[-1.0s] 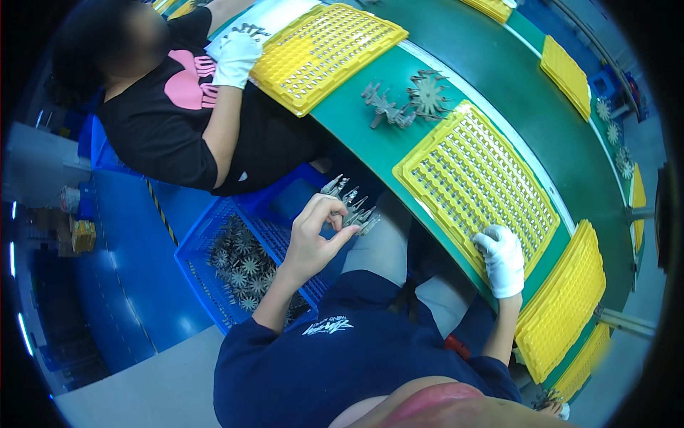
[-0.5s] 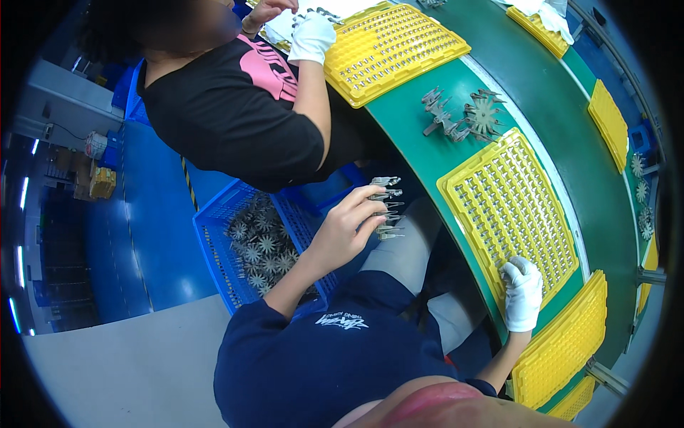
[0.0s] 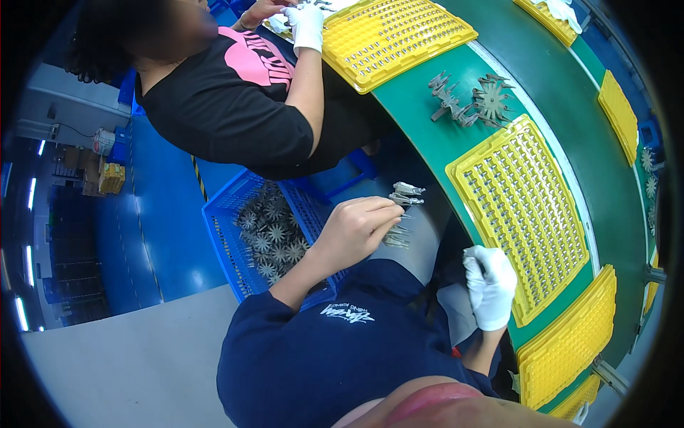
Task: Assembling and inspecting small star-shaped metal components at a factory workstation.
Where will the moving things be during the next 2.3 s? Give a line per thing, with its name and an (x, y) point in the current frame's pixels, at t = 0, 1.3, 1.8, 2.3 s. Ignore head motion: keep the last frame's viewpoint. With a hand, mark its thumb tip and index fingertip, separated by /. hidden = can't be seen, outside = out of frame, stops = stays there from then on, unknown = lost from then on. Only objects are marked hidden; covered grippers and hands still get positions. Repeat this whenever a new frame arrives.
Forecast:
star-shaped metal holder with prongs: (400, 215) (413, 219) (421, 225) (419, 236)
small shiny metal part: (466, 255) (438, 220) (439, 227) (429, 235)
left hand: (397, 222)/(398, 213) (411, 220)/(415, 214) (418, 231)/(423, 223) (419, 240)/(424, 232)
right hand: (469, 259)/(473, 255) (444, 231)/(446, 220) (444, 235)/(446, 222) (440, 241)/(437, 227)

